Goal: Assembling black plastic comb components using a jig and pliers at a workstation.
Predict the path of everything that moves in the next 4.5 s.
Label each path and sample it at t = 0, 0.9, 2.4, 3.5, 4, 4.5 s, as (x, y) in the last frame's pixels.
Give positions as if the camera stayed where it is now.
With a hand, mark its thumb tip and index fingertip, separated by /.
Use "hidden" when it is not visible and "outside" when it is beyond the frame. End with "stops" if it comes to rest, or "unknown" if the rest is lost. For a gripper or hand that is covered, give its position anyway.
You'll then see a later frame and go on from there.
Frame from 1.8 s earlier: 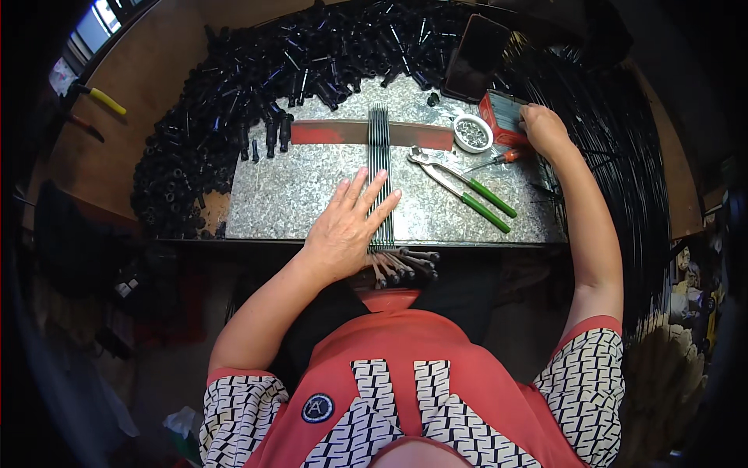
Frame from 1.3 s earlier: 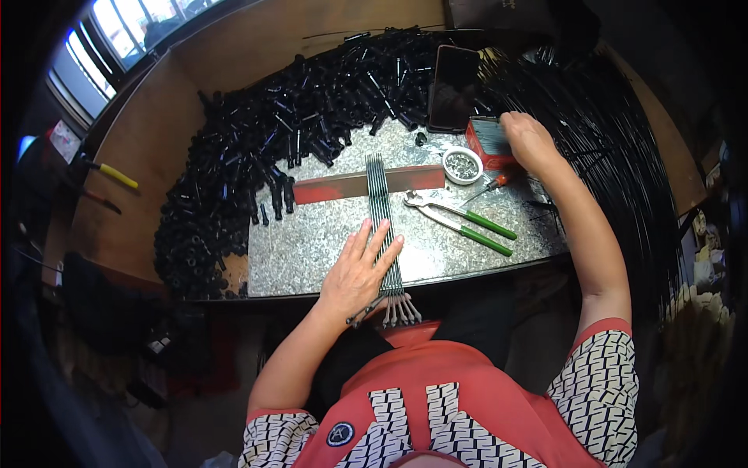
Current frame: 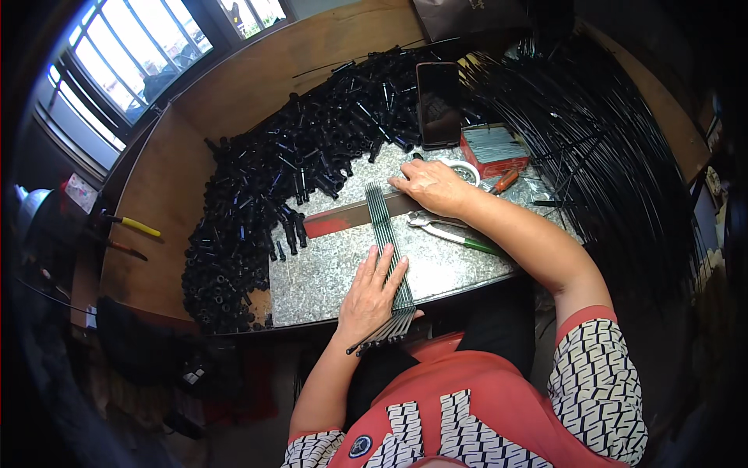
right hand: (408, 187)/(398, 180) (409, 181)/(408, 179) (487, 137)/(484, 137) (415, 182)/(405, 177) (412, 183)/(407, 178) (405, 181)/(399, 178)

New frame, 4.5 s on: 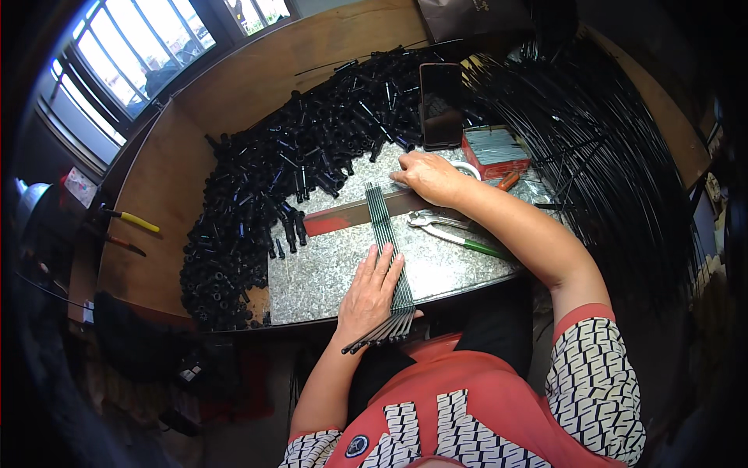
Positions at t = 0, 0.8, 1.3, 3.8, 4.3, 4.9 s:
bundle of thin black ribs: (389, 262) (391, 263) (393, 261) (382, 286) (381, 288) (387, 308)
thin silver wire: hidden hidden hidden (418, 256) (418, 275) (356, 311)
left hand: (417, 314)/(400, 256) (419, 314)/(402, 256) (396, 296)/(402, 255) (400, 280)/(398, 263) (418, 307)/(410, 276) (435, 321)/(426, 283)
right hand: (406, 180)/(399, 178) (397, 181)/(382, 177) (484, 136)/(475, 132) (465, 250)/(434, 235) (463, 271)/(424, 264) (422, 309)/(377, 280)

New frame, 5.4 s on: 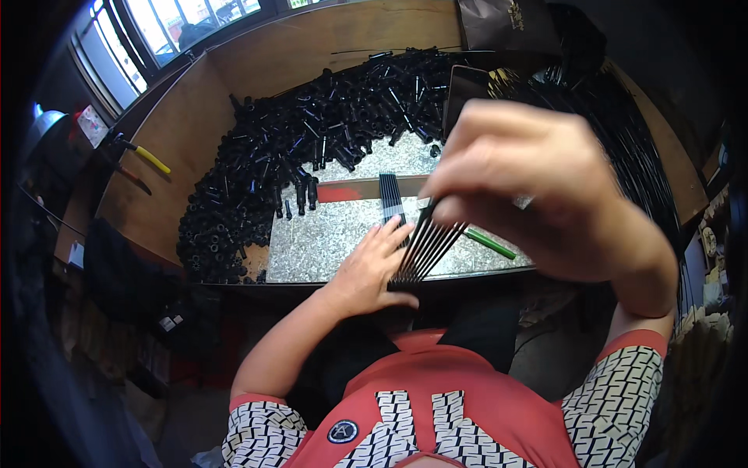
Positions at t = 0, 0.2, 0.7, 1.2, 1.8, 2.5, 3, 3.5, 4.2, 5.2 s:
bundle of thin black ribs: (408, 264) (427, 218) (333, 208) (386, 263) (459, 245) (437, 261) (456, 289) (419, 292) (414, 292) (412, 295)
black plastic tubular hub: hidden hidden hidden hidden hidden hidden hidden hidden (337, 229) (383, 220)
thin silver wire: (396, 282) (403, 289) (418, 301) hidden hidden hidden hidden (413, 333) stops
left hand: (411, 302)/(417, 247) (423, 272)/(427, 232) (347, 190)/(349, 199) (340, 244)/(356, 244) (420, 328)/(430, 311) (432, 244)/(411, 170) (454, 310)/(422, 207) (246, 207)/(237, 206) (328, 224)/(331, 215) (378, 214)/(381, 201)
right hand: (448, 217)/(438, 185) (506, 45)/outside (432, 218)/(417, 181) (435, 248)/(402, 250) (436, 253)/(440, 260) (411, 311)/(407, 306) (417, 287)/(409, 282) (414, 267)/(415, 276) (409, 261)/(405, 275) (404, 263)/(402, 276)

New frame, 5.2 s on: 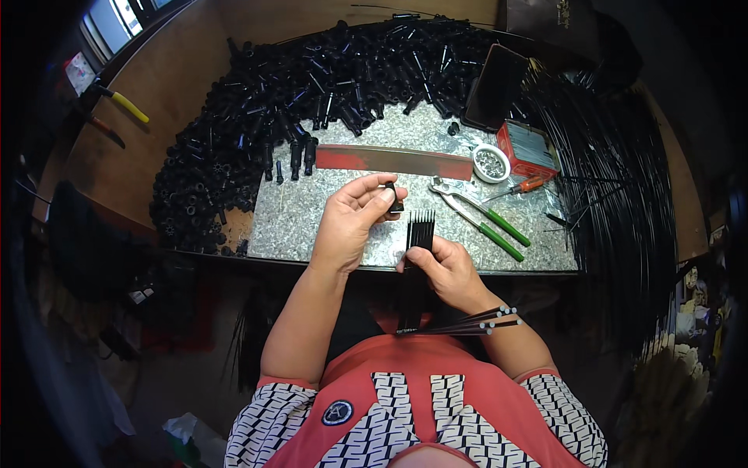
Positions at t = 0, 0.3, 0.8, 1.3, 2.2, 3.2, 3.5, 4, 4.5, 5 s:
black plastic tubular hub: (393, 199) (396, 203) (400, 208) (401, 211) (397, 211) (398, 213) (396, 213) stops
thin silver wire: hidden (401, 216) (397, 223) (401, 217) (392, 219) (408, 223) (420, 223) stops
left hand: (388, 192)/(393, 176) (388, 199)/(394, 180) (393, 205)/(401, 190) (401, 233)/(403, 209) (394, 230)/(399, 210) (391, 227)/(405, 217) (383, 225)/(404, 217) stops
right hand: (410, 251)/(404, 264) (409, 250)/(401, 263) (406, 253)/(402, 265) (404, 256)/(406, 262) (401, 258)/(401, 262) (398, 264)/(403, 269) (399, 262)/(400, 271) (399, 257)/(405, 272) stops

